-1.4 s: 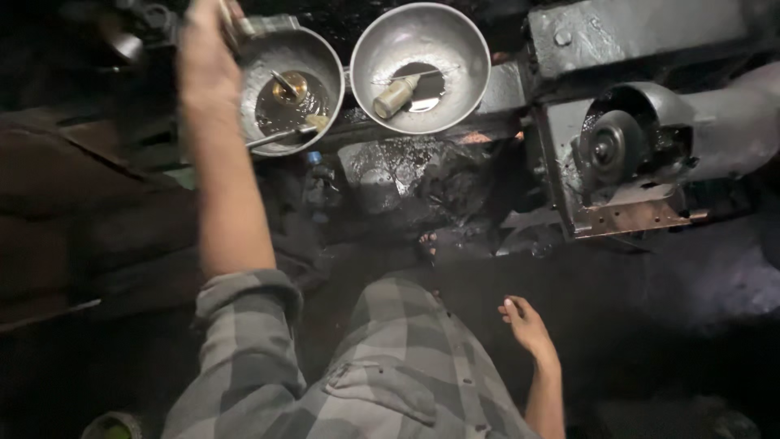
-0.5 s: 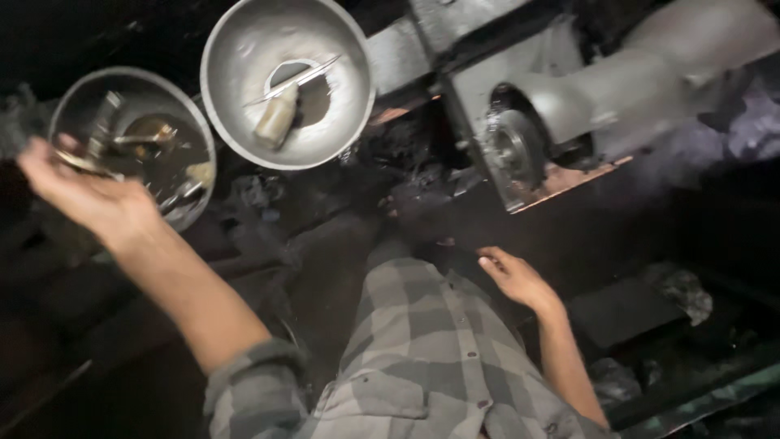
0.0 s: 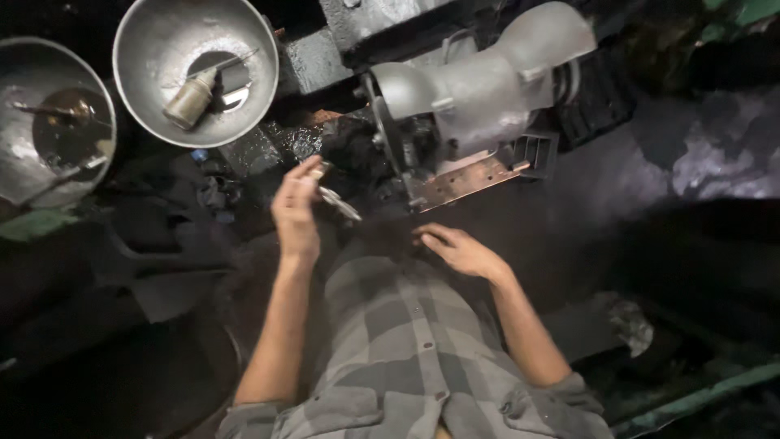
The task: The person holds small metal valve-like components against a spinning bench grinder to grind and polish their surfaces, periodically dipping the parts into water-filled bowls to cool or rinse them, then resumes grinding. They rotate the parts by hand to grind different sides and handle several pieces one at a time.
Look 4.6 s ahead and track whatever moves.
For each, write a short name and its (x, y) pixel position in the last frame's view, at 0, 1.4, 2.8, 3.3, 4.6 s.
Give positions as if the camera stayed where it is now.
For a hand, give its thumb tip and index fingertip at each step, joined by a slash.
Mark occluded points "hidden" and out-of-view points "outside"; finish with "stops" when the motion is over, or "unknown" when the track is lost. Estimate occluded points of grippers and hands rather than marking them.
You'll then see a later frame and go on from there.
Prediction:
round metal disc with shaft (crankshaft half): (324, 190) (377, 121) (304, 88) (327, 96) (280, 105)
left hand: (307, 177)/(314, 164) (364, 117)/(376, 113) (264, 75)/(291, 64) (296, 84)/(315, 82) (225, 89)/(260, 73)
right hand: (423, 237)/(415, 231) (361, 127)/(367, 119) (310, 101)/(306, 96) (327, 111)/(319, 105) (281, 127)/(285, 117)

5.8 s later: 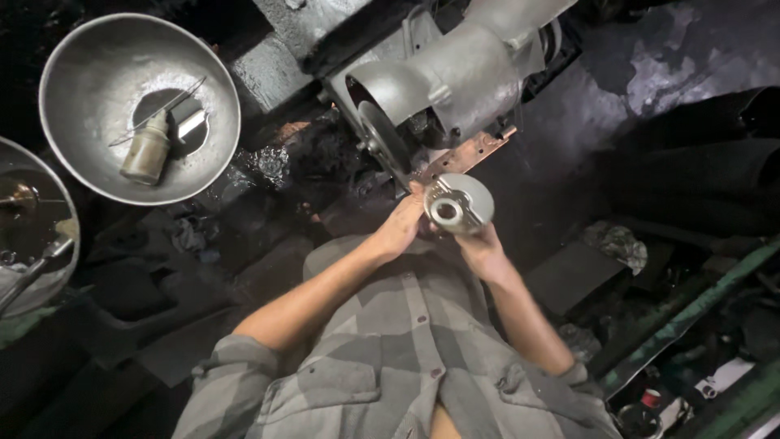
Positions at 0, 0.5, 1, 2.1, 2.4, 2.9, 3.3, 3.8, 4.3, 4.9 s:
round metal disc with shaft (crankshaft half): (459, 205) (419, 181) (443, 230) (432, 214) (417, 208) (403, 179) (412, 183) (398, 178) (406, 181) (405, 185)
left hand: (416, 190)/(446, 203) (376, 169)/(402, 196) (399, 214)/(437, 211) (401, 218)/(421, 196) (399, 217)/(412, 209) (387, 188)/(395, 200) (396, 192)/(401, 192) (386, 184)/(392, 186) (392, 187)/(395, 193) (394, 192)/(396, 195)
right hand: (447, 226)/(442, 211) (410, 190)/(406, 184) (420, 243)/(416, 225) (438, 222)/(427, 210) (423, 214)/(409, 228) (408, 185)/(406, 204) (415, 187)/(412, 205) (410, 182)/(401, 199) (407, 184)/(403, 201) (401, 190)/(400, 202)

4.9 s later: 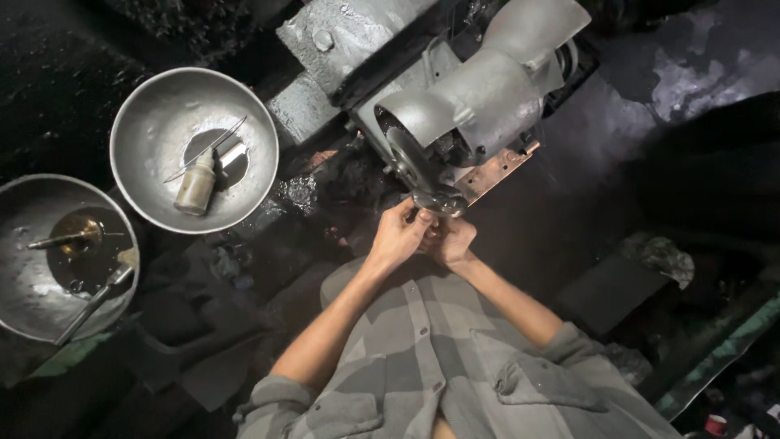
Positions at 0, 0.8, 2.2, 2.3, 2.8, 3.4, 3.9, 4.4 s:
round metal disc with shaft (crankshaft half): (440, 202) (413, 238) (438, 195) (439, 192) (478, 243) (433, 195) (447, 212) (417, 191)
left hand: (431, 210)/(432, 213) (410, 274)/(404, 218) (419, 194)/(430, 202) (415, 192)/(429, 192) (446, 253)/(442, 235) (405, 182)/(431, 201) (433, 214)/(436, 207) (381, 181)/(409, 201)
right hand: (437, 208)/(435, 219) (416, 259)/(409, 245) (453, 196)/(438, 180) (443, 193)/(432, 173) (483, 227)/(472, 214) (431, 208)/(423, 195) (444, 222)/(428, 213) (421, 203)/(412, 195)

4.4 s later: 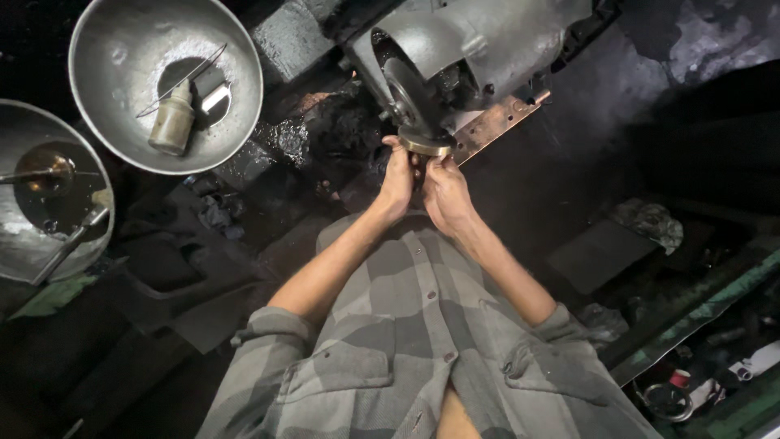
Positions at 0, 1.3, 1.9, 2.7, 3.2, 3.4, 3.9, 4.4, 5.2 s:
round metal disc with shaft (crankshaft half): (427, 143) (445, 162) (438, 163) (480, 213) (445, 166) (446, 164) (467, 173) (465, 166) (474, 203)
left hand: (389, 130)/(417, 154) (429, 166)/(437, 156) (427, 167)/(426, 155) (446, 234)/(462, 201) (423, 167)/(440, 168) (429, 159)/(444, 164) (443, 186)/(454, 191) (443, 163)/(454, 170) (446, 186)/(456, 191)
right hand: (429, 157)/(421, 147) (431, 176)/(421, 168) (427, 175)/(414, 168) (483, 201)/(463, 183) (440, 179)/(429, 165) (441, 177)/(428, 165) (470, 184)/(463, 155) (467, 176)/(463, 146) (456, 205)/(482, 193)

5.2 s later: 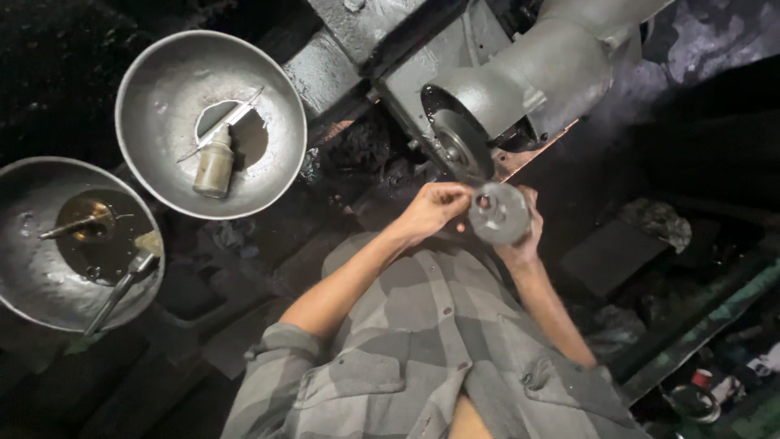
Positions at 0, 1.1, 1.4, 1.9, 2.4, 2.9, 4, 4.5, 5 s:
round metal disc with shaft (crankshaft half): (498, 213) (488, 224) (471, 183) (490, 187) (491, 208) (473, 190) (450, 177) (452, 176) (450, 210)
left hand: (468, 197)/(478, 201) (451, 220)/(463, 213) (454, 186)/(461, 199) (463, 178)/(470, 191) (456, 196)/(469, 197) (446, 197)/(453, 185) (430, 182)/(437, 178) (431, 181)/(432, 188) (434, 238)/(420, 197)
right hand: (480, 217)/(507, 203) (493, 215)/(484, 198) (477, 189)/(468, 166) (485, 193)/(490, 169) (482, 207)/(490, 183) (470, 190)/(473, 172) (462, 172)/(443, 190) (469, 174)/(453, 191) (462, 208)/(450, 230)

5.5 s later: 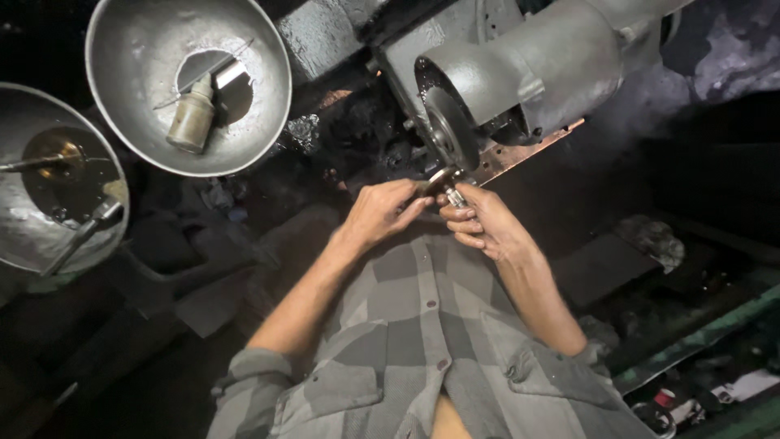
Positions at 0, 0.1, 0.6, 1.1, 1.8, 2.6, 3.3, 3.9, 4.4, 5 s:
round metal disc with shaft (crankshaft half): (440, 180) (446, 180) (447, 199) (439, 175) (435, 194) (470, 191) (430, 174) (459, 187) (430, 175) (457, 193)
left hand: (425, 204)/(420, 195) (432, 197)/(420, 192) (431, 213)/(427, 195) (435, 186)/(426, 175) (425, 215)/(426, 197) (452, 211)/(456, 187) (424, 192)/(421, 182) (447, 204)/(448, 186) (427, 187)/(421, 180) (451, 209)/(447, 190)
right hand: (457, 182)/(444, 203) (461, 182)/(450, 202) (464, 196)/(454, 223) (458, 179)/(445, 200) (454, 198)/(439, 220) (479, 194)/(460, 214) (450, 179)/(436, 202) (469, 192)/(455, 210) (452, 178)/(438, 199) (470, 197)/(456, 215)

